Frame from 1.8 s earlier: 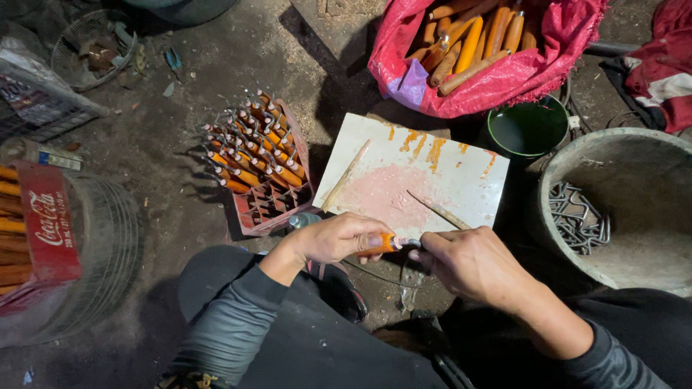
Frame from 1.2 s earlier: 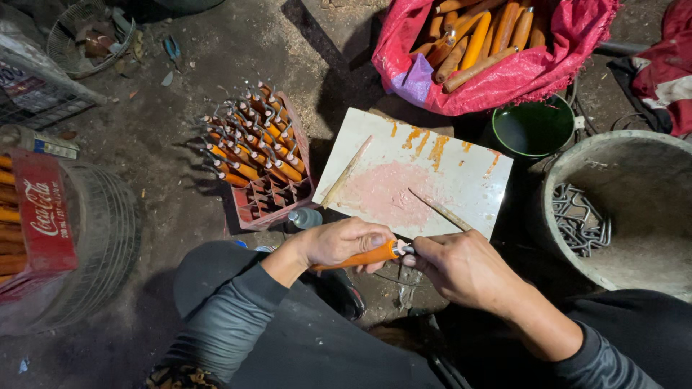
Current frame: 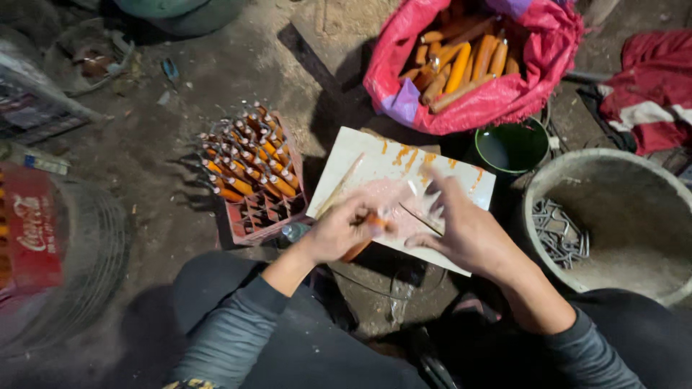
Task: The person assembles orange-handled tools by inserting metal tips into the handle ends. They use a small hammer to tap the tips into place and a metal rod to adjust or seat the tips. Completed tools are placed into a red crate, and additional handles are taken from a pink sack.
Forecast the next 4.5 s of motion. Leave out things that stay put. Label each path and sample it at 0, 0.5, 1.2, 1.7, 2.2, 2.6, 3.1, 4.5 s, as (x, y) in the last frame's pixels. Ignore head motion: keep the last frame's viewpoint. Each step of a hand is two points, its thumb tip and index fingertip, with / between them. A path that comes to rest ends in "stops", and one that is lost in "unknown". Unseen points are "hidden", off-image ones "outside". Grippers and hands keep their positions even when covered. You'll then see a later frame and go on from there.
orange-handled tool with bent metal tip: (365, 232) (394, 189) (384, 202) (383, 217) (387, 227) (392, 225) (396, 217) (390, 222)
left hand: (383, 229)/(385, 219) (398, 178)/(379, 161) (394, 185)/(370, 156) (396, 210)/(377, 168) (407, 220)/(383, 179) (418, 214)/(398, 172) (416, 201)/(393, 169) (414, 220)/(392, 173)
right hand: (415, 242)/(432, 176) (382, 205)/(381, 207) (388, 214)/(379, 207) (405, 226)/(378, 218) (409, 217)/(377, 248) (411, 220)/(382, 236) (411, 218)/(385, 213) (406, 232)/(380, 230)

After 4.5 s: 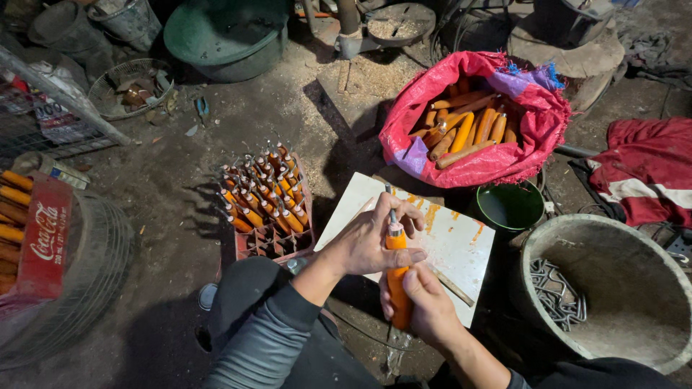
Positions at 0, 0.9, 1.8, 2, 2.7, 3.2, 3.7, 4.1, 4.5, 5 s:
orange-handled tool with bent metal tip: (397, 261) (407, 264) (407, 255) (407, 268) (404, 274) (406, 270) (411, 263) (420, 242) (420, 234) (417, 234)
left hand: (420, 259)/(402, 216) (433, 255)/(420, 211) (418, 252)/(408, 214) (422, 261)/(409, 223) (422, 275)/(404, 228) (428, 274)/(417, 219) (432, 259)/(415, 221) (404, 221)/(379, 171) (357, 195)/(344, 176) (376, 205)/(364, 187)
right hand: (411, 272)/(385, 270) (424, 266)/(393, 276) (424, 256)/(399, 258) (427, 255)/(394, 277) (427, 273)/(388, 287) (428, 268)/(396, 275) (431, 258)/(404, 268) (409, 243)/(405, 247) (400, 242)/(409, 247) (395, 241)/(407, 247)

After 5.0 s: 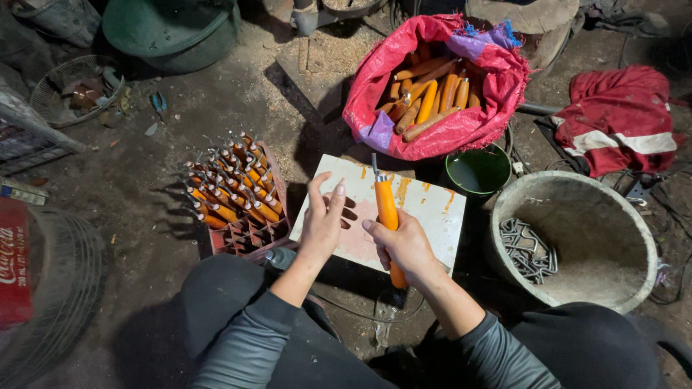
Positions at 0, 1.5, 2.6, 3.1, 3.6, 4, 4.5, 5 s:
orange-handled tool with bent metal tip: (387, 214) (387, 223) (336, 221) (364, 226) (376, 255) (365, 254) (360, 249) (350, 245)
left hand: (344, 189)/(331, 172) (409, 213)/(391, 190) (359, 209)/(339, 192) (386, 221)/(372, 202) (398, 254)/(383, 228) (389, 255)/(371, 224) (383, 249)/(363, 219) (368, 243)/(350, 213)
right hand: (366, 223)/(379, 228) (380, 262)/(374, 236) (471, 171)/(475, 171) (538, 174)/(556, 172) (397, 257)/(385, 246) (385, 264)/(374, 246) (376, 269)/(368, 242) (359, 279)/(359, 234)

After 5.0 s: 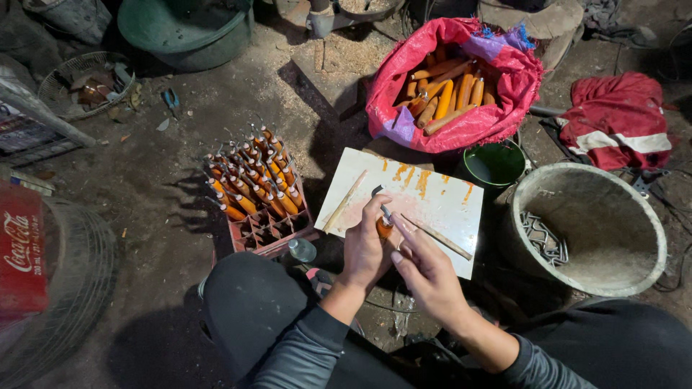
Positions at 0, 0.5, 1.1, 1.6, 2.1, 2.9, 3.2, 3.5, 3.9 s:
orange-handled tool with bent metal tip: (384, 227) (380, 228) (386, 231) (383, 231) (371, 220) (359, 218) stops
thin pointed wooden applicator stick: (437, 237) (437, 237) (437, 237) (437, 237) (437, 237) (437, 237) (437, 237) (437, 237) (419, 232)
left hand: (400, 225)/(385, 196) (395, 227)/(380, 196) (401, 228)/(390, 200) (398, 227)/(389, 199) (386, 219)/(374, 194) (373, 214)/(360, 192) stops
right hand: (395, 258)/(395, 216) (400, 256)/(394, 226) (403, 253)/(397, 221) (418, 243)/(412, 222) (403, 247)/(395, 227) (413, 226)/(403, 225) (412, 225)/(404, 223) (404, 244)/(403, 230) (421, 241)/(431, 235)

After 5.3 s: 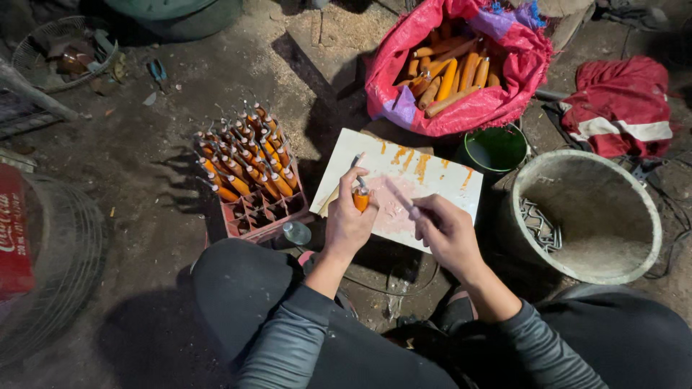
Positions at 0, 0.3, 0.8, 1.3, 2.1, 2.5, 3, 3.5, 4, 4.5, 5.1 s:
orange-handled tool with bent metal tip: (360, 199) (361, 199) (359, 199) (361, 199) (365, 206) (372, 209) (377, 208) (374, 208) (381, 214) stops
thin pointed wooden applicator stick: (411, 209) (401, 212) (400, 210) (404, 211) (417, 221) (447, 245) stops
left hand: (374, 195)/(362, 170) (374, 200)/(364, 171) (373, 201)/(361, 172) (374, 200)/(363, 172) (380, 199)/(365, 177) (391, 204)/(374, 179) (389, 210)/(378, 179) (389, 206)/(377, 179) (397, 217)/(389, 184) (401, 219)/(388, 184) (394, 219)/(390, 184)
right hand: (415, 215)/(412, 209) (403, 220)/(401, 210) (409, 219)/(406, 208) (411, 220)/(411, 207) (415, 206)/(429, 215) (377, 241)/(389, 198) (382, 234)/(401, 192) (392, 227)/(401, 188) (393, 223)/(381, 205) (395, 224)/(394, 194) (393, 226)/(383, 207)

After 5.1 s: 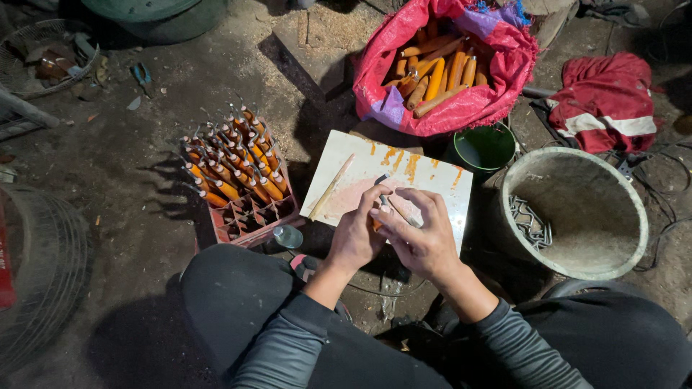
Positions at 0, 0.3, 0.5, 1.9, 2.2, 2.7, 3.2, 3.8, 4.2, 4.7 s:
left hand: (388, 222)/(383, 187) (391, 222)/(386, 188) (387, 222)/(386, 188) (390, 221)/(382, 187) (391, 221)/(381, 188) (390, 223)/(381, 191) (388, 219)/(382, 187) (385, 217)/(377, 184) (381, 212)/(371, 183) (382, 214)/(369, 183)
right hand: (387, 230)/(376, 212) (391, 227)/(381, 206) (388, 226)/(386, 206) (388, 228)/(380, 206) (384, 228)/(387, 199) (383, 232)/(388, 199) (389, 229)/(382, 203) (379, 235)/(387, 199) (368, 244)/(383, 203) (370, 242)/(387, 199)

